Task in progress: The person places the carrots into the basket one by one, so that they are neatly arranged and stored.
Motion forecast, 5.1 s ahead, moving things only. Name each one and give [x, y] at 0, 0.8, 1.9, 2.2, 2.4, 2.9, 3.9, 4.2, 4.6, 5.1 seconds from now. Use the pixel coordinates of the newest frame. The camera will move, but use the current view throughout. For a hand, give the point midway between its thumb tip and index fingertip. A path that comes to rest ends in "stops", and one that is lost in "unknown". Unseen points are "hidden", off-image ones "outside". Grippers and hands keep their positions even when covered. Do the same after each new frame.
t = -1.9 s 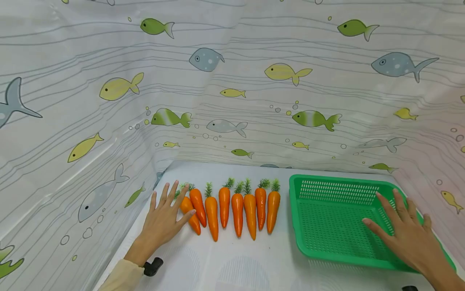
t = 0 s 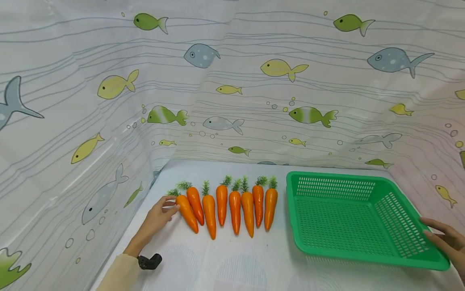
orange toy carrot: [187, 213] [187, 213] [187, 213] [187, 213] [188, 212] [185, 213] [181, 209] [186, 207] [197, 204] [215, 191]
left hand: [173, 203] [172, 201] [178, 198] [180, 199] [182, 200] [179, 200] [175, 193] [180, 191] [191, 186] [208, 174]

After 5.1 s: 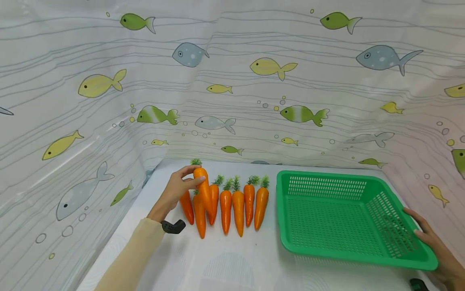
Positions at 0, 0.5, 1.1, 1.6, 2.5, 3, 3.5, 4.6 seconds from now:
orange toy carrot: [204, 190] [221, 190] [248, 191] [273, 192] [315, 197] [327, 204] [343, 212] [358, 228]
left hand: [197, 173] [217, 174] [244, 174] [271, 174] [315, 179] [328, 187] [344, 195] [356, 212]

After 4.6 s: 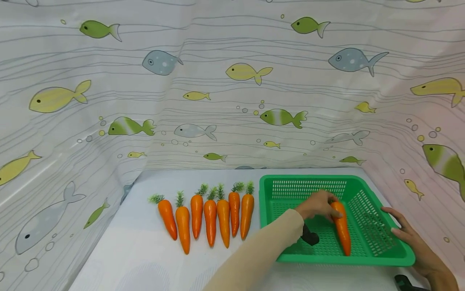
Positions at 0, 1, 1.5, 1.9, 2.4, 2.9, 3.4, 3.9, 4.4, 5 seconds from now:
orange toy carrot: [341, 227] [353, 231] stops
left hand: [339, 212] [339, 208] [317, 195] [281, 184] [241, 187] [204, 197] [179, 203] [163, 205] stops

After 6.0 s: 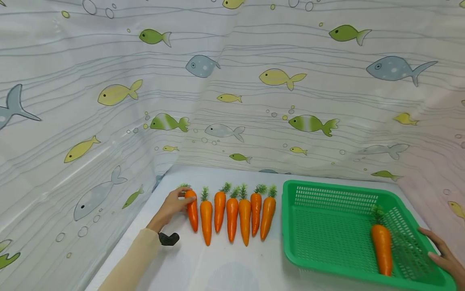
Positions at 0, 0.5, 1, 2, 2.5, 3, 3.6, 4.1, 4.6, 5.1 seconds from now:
red-orange toy carrot: [193, 210] [202, 204] [215, 202] [245, 200] [266, 200] [289, 203] [317, 211] [343, 218] [355, 230] [362, 239]
left hand: [189, 195] [196, 189] [208, 184] [241, 183] [262, 181] [287, 183] [316, 192] [342, 203] [355, 215] [363, 225]

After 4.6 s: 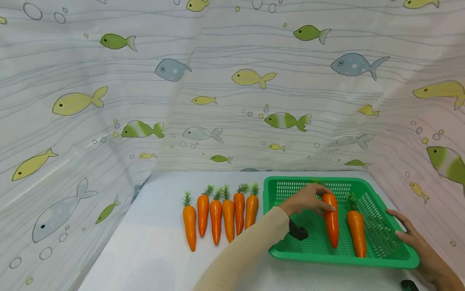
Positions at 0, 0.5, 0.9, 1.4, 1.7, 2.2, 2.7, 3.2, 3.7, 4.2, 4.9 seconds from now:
red-orange toy carrot: [331, 219] [339, 227] [345, 230] stops
left hand: [331, 204] [339, 213] [344, 219] [342, 218] [340, 216] [327, 198] [290, 188] [256, 186] [222, 192] [195, 198] [187, 211]

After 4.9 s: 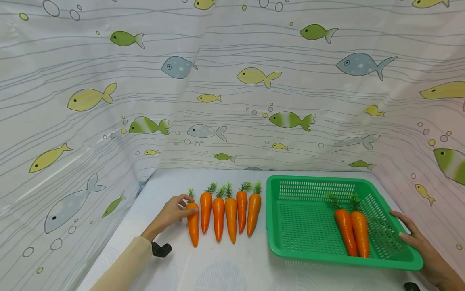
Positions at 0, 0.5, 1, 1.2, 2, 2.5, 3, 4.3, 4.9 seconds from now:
orange toy carrot: [193, 223] [193, 222] [190, 223] [189, 221] [190, 214] [198, 210] [210, 204] [242, 202] [262, 199]
left hand: [190, 207] [191, 209] [189, 209] [188, 207] [189, 199] [196, 193] [207, 188] [242, 184] [260, 182]

